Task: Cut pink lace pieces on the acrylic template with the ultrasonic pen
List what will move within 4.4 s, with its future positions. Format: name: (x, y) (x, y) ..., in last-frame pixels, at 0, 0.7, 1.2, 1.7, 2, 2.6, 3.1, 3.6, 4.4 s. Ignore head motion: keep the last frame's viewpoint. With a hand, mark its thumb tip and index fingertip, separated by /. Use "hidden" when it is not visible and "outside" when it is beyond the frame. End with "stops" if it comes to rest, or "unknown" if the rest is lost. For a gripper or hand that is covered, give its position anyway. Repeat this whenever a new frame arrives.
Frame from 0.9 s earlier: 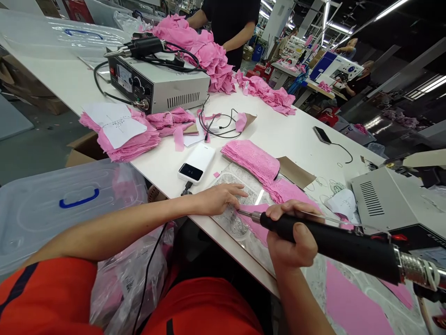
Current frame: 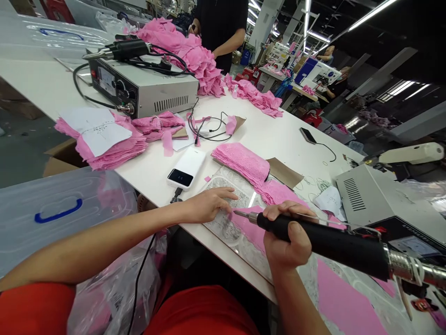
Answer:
black ultrasonic pen: (326, 241) (319, 231) (385, 236) (442, 252) (394, 238) (355, 221) (353, 219) outside outside
left hand: (217, 205)/(231, 216) (214, 204)/(229, 216) (241, 211)/(249, 214) (260, 223)/(264, 218) (259, 226)/(262, 220) (258, 226)/(261, 220) (257, 225)/(259, 220) (284, 251)/(285, 247) (292, 263)/(295, 252)
right hand: (289, 222)/(290, 212) (282, 212)/(284, 209) (343, 213)/(347, 208) (386, 221)/(388, 218) (355, 214)/(356, 211) (323, 202)/(326, 200) (320, 201)/(322, 202) (414, 250)/(413, 246) (397, 251)/(397, 248)

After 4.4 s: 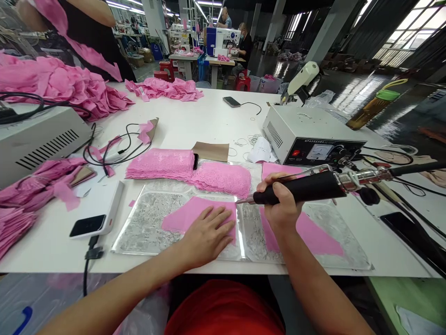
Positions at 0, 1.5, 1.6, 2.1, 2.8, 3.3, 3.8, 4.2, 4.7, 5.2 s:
black ultrasonic pen: (305, 189) (313, 197) (312, 197) (313, 198) (307, 203) (311, 199) (273, 190) (270, 187) (252, 183) (249, 183)
left hand: (233, 236)/(235, 223) (224, 259)/(232, 242) (224, 259)/(232, 242) (223, 260)/(231, 243) (224, 261)/(231, 244) (212, 252)/(219, 236) (180, 234)/(184, 221) stops
right hand: (273, 184)/(274, 180) (280, 197)/(279, 192) (280, 197)/(278, 192) (280, 199)/(279, 194) (280, 208)/(275, 203) (279, 200)/(276, 194) (246, 187)/(246, 184) (245, 186)/(246, 184) (229, 182)/(229, 180) (226, 182)/(228, 181)

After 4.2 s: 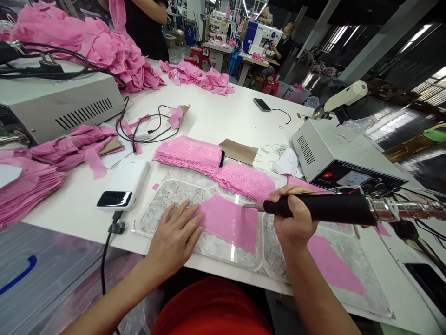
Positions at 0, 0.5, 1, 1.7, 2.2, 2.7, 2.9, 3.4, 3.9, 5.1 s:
black ultrasonic pen: (323, 207) (305, 198) (299, 197) (269, 190) (265, 190) (264, 192) (258, 193) (257, 197) (444, 247) (411, 241)
left hand: (199, 226)/(204, 216) (199, 227)/(204, 217) (198, 227)/(204, 217) (195, 229)/(200, 220) (194, 229)/(199, 220) (192, 230)/(197, 224) (190, 231)/(195, 227) (188, 230)/(193, 225) (201, 231)/(208, 228) (292, 269)/(298, 260)
right hand: (289, 198)/(290, 197) (273, 190)/(274, 188) (268, 189)/(271, 188) (242, 183)/(243, 181) (238, 185)/(241, 182) (236, 187)/(237, 185) (232, 189)/(233, 187) (230, 192)/(232, 187) (373, 225)/(372, 215) (365, 224)/(365, 218)

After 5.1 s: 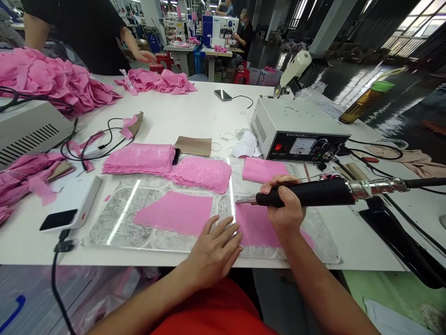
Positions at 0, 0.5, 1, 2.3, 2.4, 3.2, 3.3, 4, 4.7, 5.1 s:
black ultrasonic pen: (311, 194) (319, 195) (317, 200) (319, 201) (332, 202) (345, 201) (344, 201) (372, 209) (403, 216) (396, 212)
left hand: (239, 246)/(245, 237) (239, 248)/(245, 239) (239, 254)/(245, 243) (240, 255)/(247, 245) (240, 252)/(247, 242) (242, 228)/(244, 217) stops
right hand: (279, 188)/(280, 183) (287, 191)/(287, 187) (286, 199)/(284, 193) (289, 205)/(286, 200) (301, 202)/(297, 197) (307, 195)/(307, 191) (306, 195)/(306, 192) (331, 200)/(331, 197) (355, 204)/(356, 200) (346, 199)/(347, 199)

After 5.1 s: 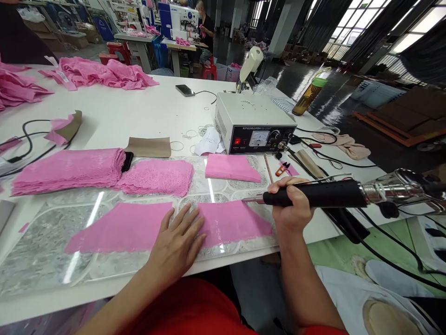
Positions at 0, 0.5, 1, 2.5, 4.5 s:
black ultrasonic pen: (321, 195) (341, 208) (336, 206) (398, 238) hidden
pink lace piece: (229, 221) (229, 221) (229, 221) (229, 221) (176, 209)
left hand: (201, 233)/(206, 219) (200, 233)/(206, 218) (201, 233)/(206, 219) (200, 233)/(205, 218) (142, 193)/(138, 195)
right hand: (287, 188)/(288, 188) (307, 200)/(307, 196) (303, 199)/(303, 195) (350, 225)/(348, 219) unknown

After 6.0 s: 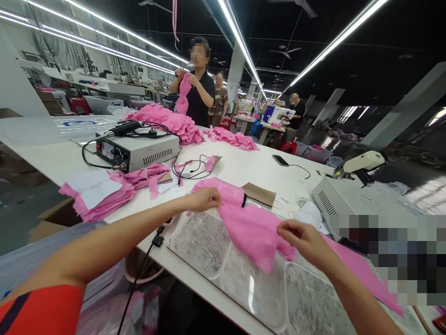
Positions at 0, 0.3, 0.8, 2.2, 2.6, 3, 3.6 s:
pink lace piece: (252, 234) (236, 166) hidden hidden hidden hidden hidden
pink lace piece: (254, 229) (236, 166) hidden hidden hidden hidden hidden
sheer pink lace piece: hidden hidden (223, 192) (243, 253) (245, 263) stops
left hand: (221, 205)/(219, 206) (216, 165)/(217, 159) (208, 186)/(208, 186) (220, 239)/(220, 247) (244, 215)/(243, 215) (249, 216)/(246, 213) (250, 217)/(248, 212)
right hand: (277, 229)/(279, 237) (261, 173)/(259, 175) (253, 209)/(249, 210) (273, 278)/(260, 276) (268, 228)/(262, 226) stops

